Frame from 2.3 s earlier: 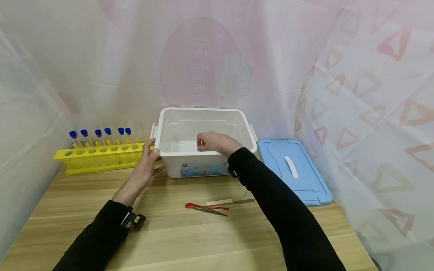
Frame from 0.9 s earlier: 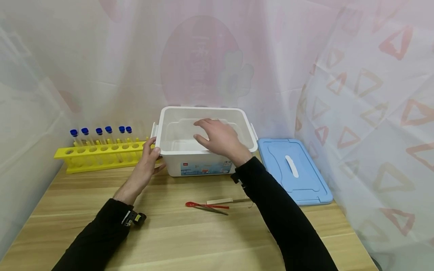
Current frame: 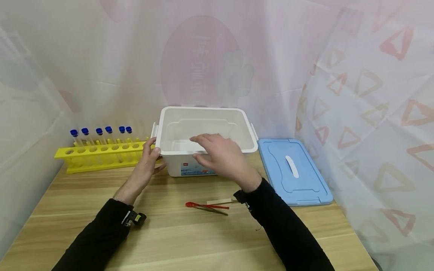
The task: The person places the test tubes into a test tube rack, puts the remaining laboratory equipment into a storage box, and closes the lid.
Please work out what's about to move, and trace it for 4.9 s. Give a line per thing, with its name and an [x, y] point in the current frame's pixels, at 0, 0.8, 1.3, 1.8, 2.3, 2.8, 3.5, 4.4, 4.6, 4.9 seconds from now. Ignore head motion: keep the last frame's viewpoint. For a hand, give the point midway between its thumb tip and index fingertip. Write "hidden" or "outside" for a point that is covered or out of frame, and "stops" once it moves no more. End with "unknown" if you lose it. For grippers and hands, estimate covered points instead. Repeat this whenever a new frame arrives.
metal tweezers: [212, 210] [212, 210] [212, 210] hidden hidden hidden hidden [204, 196] [205, 194] [202, 186]
right hand: [187, 148] [186, 169] [185, 187] [190, 200] [195, 204] [195, 204] [196, 202] [195, 192] [195, 190] [196, 183]

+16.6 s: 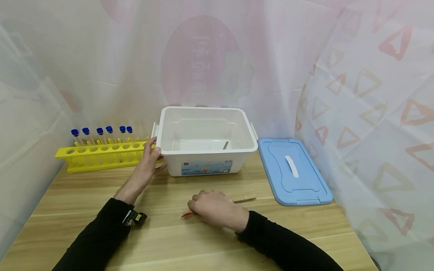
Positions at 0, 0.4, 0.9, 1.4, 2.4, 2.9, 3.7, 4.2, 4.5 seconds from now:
red plastic spoon: [200, 212] [200, 203] [201, 191] [203, 174] [208, 144] [207, 136] [204, 135] [204, 137] [205, 141]
right hand: [190, 211] [192, 203] [193, 189] [197, 174] [200, 145] [198, 137] [194, 135] [196, 138] [198, 141]

